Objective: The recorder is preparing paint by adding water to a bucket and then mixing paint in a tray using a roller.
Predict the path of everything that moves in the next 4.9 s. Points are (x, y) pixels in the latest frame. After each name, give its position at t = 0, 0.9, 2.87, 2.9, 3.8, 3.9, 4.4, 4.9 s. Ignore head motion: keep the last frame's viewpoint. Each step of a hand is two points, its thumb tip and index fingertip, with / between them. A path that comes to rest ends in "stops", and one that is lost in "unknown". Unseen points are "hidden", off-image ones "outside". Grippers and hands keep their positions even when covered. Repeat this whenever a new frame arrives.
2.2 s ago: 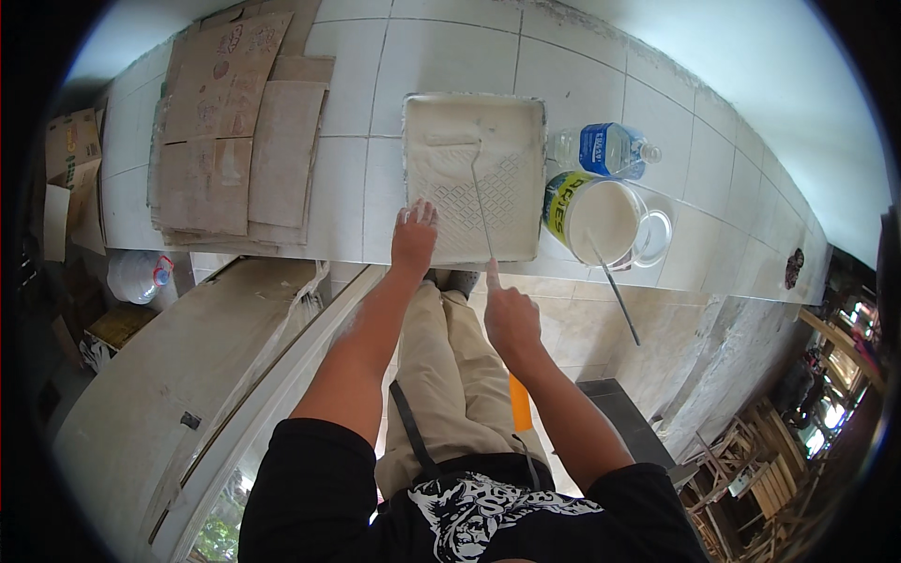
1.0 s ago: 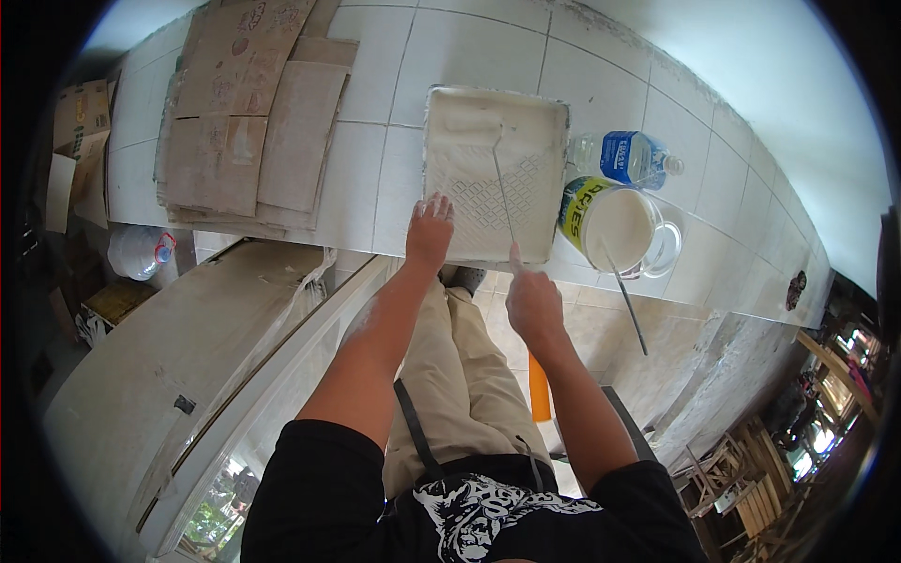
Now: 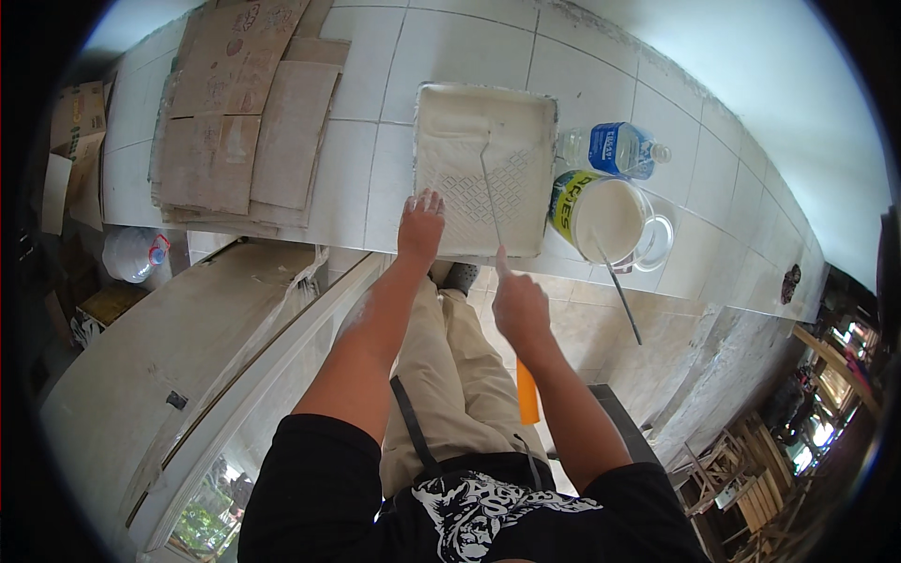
paint roller with orange handle: (500, 243) (507, 270) (486, 307) (485, 305) (484, 309) (483, 307) (484, 250) (474, 223)
left hand: (434, 232)/(439, 199) (432, 228)/(438, 201) (433, 261)/(441, 244) stops
right hand: (507, 292)/(507, 248) (513, 331)/(515, 285) (489, 365)/(492, 320) (488, 362)/(491, 318) (485, 362)/(491, 320) (482, 360)/(489, 318) (480, 297)/(490, 256) (468, 266)/(482, 228)

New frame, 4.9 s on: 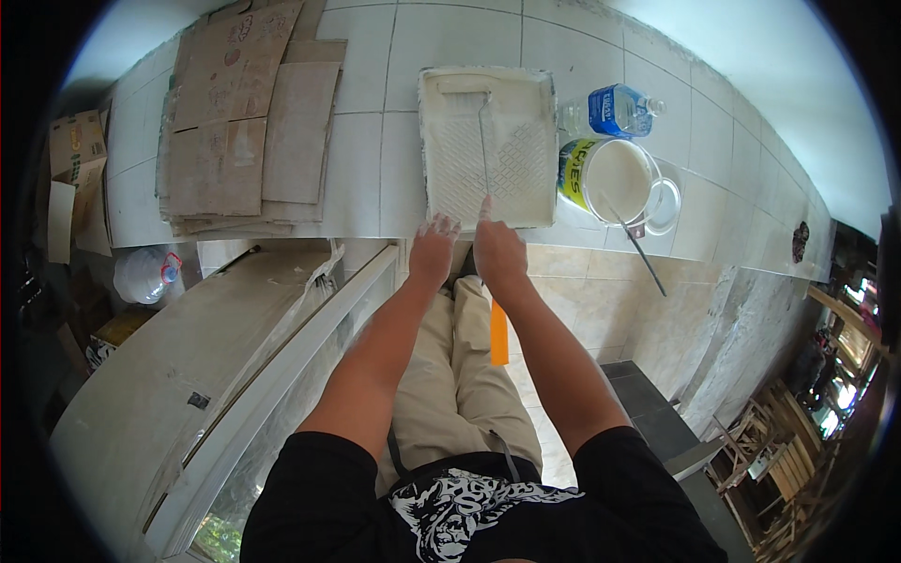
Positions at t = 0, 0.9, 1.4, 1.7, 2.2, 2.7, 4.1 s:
paint roller with orange handle: (487, 197) (487, 158) stops
clear water bottle with blue label: (611, 111) (611, 111) (622, 115) (618, 116) (596, 112) (555, 171) (530, 193)
left hand: (447, 242)/(457, 223) (507, 228)/(494, 200) (641, 137)/(626, 99) (631, 123)/(625, 95) (620, 103)/(612, 70) (564, 144)/(542, 125) (517, 130)/(505, 142)
right hand: (486, 238)/(496, 200) (563, 205)/(573, 171) (637, 154)/(649, 119) (626, 155)/(643, 116) (578, 159)/(637, 96) (524, 202)/(580, 154) (513, 194)/(548, 164)

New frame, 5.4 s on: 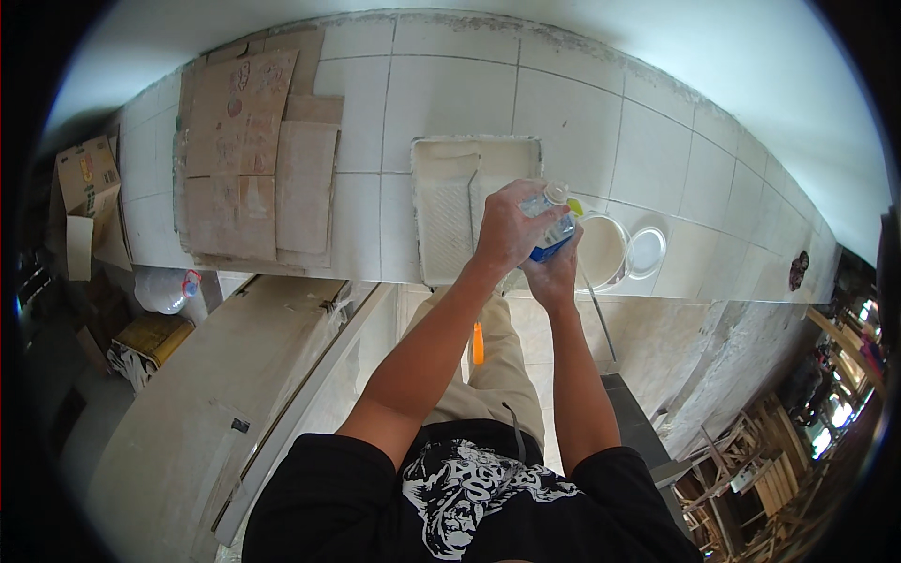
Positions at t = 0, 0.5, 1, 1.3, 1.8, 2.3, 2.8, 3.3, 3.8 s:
paint roller with orange handle: (473, 242) (473, 242) (473, 242) (473, 242) (456, 276) (508, 300) stops
clear water bottle with blue label: (550, 229) (610, 169) (608, 174) (600, 177) stops
paint-coated roller tray: (472, 201) (472, 201) (472, 201) (472, 201) (472, 201) (476, 219) (476, 227) stops
left hand: (560, 210)/(545, 186) (624, 188)/(627, 156) (618, 189)/(621, 164) (597, 200)/(600, 168) (461, 298)/(451, 272) (472, 306)/(467, 279) (463, 298)/(460, 268) (469, 309)/(469, 284) (452, 309)/(453, 282)
right hand: (514, 249)/(562, 216) (585, 211)/(621, 192) (599, 207)/(626, 192) (583, 226)/(612, 207) (463, 310)/(471, 312) (515, 335)/(514, 311) (512, 322)/(511, 314) stops

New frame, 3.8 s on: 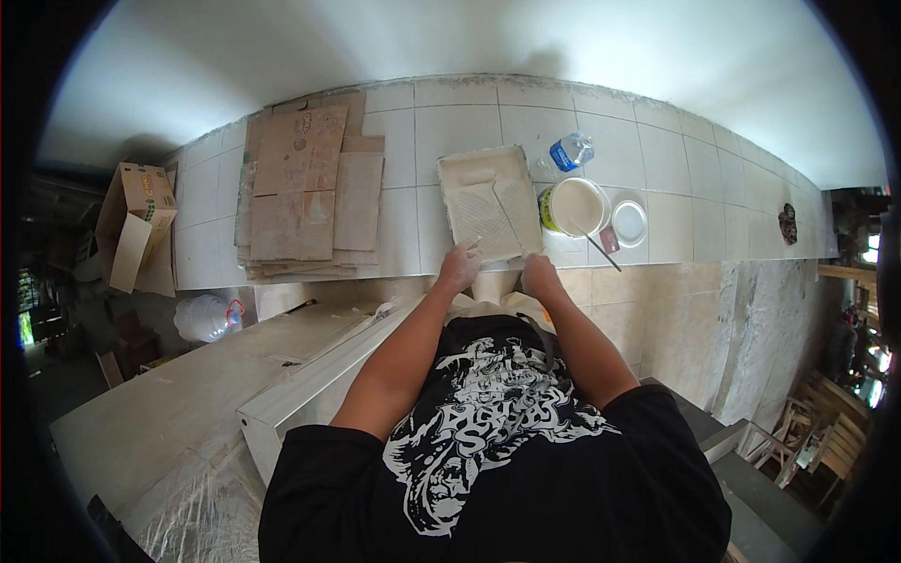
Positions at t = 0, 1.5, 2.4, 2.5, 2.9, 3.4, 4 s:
left hand: (481, 255)/(479, 239) (486, 257)/(484, 242) (475, 260)/(472, 247) (474, 259)/(471, 246) (491, 262)/(488, 250) (486, 264)/(483, 252) (480, 271)/(477, 261)
right hand: (530, 266)/(529, 265) (510, 260)/(511, 261) (511, 252)/(509, 247) (517, 250)/(509, 243) (531, 276)/(532, 274) (543, 256)/(536, 246) (535, 272)/(533, 269)

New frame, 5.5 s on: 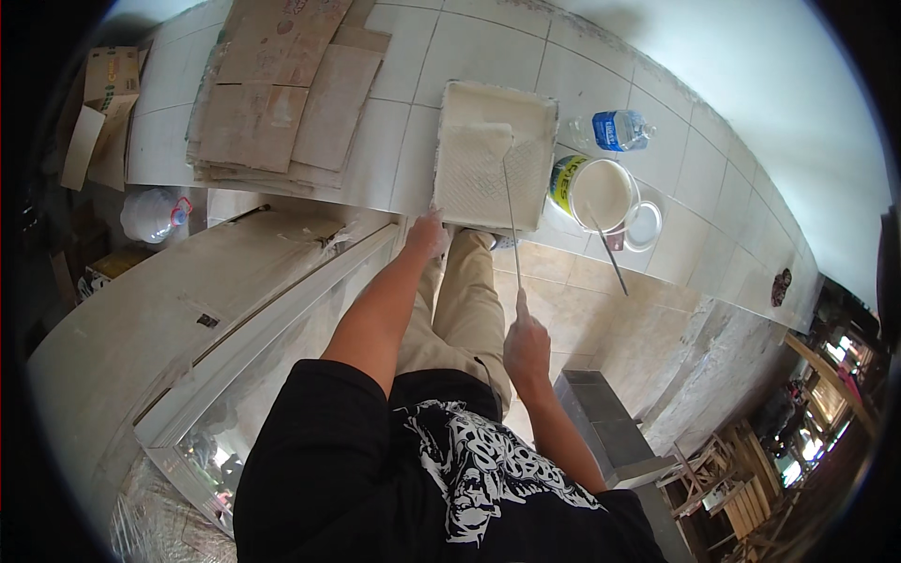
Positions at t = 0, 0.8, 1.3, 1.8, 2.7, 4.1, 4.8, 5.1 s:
paint roller with orange handle: (518, 274) (527, 251) (517, 236) (525, 217) (537, 216) (503, 207) (505, 206) (517, 223)
left hand: (444, 231)/(441, 209) (451, 243)/(456, 217) (453, 240)/(454, 214) (442, 236)/(442, 208) (450, 245)/(449, 213) (437, 218)/(440, 196) (434, 211)/(437, 184) (436, 216)/(439, 186)
right hand: (519, 325)/(526, 290) (526, 303)/(534, 265) (513, 283)/(522, 249) (520, 248)/(528, 219) (535, 237)/(538, 218) (503, 225)/(504, 201) (509, 233)/(508, 203) (517, 264)/(523, 228)

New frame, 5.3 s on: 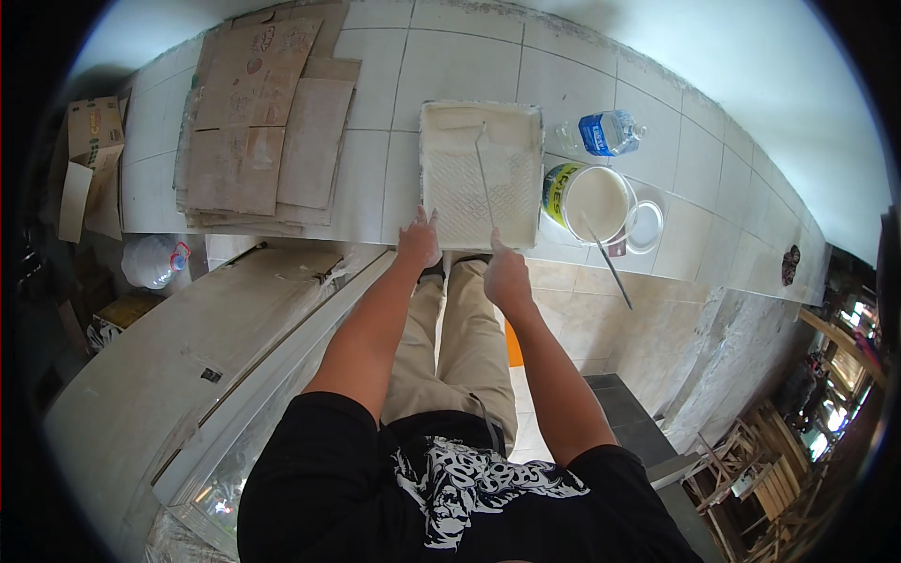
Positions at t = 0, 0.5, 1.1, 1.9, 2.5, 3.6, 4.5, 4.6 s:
paint roller with orange handle: (493, 225) (523, 246) (503, 246) (485, 221) (490, 235) (482, 224) (492, 226) (490, 234)
right hand: (496, 261)/(498, 226) (525, 272)/(526, 247) (508, 294)/(509, 254) (487, 240)/(486, 225) (496, 270)/(493, 241) (489, 243)/(489, 220) (497, 252)/(495, 228) (499, 255)/(495, 233)

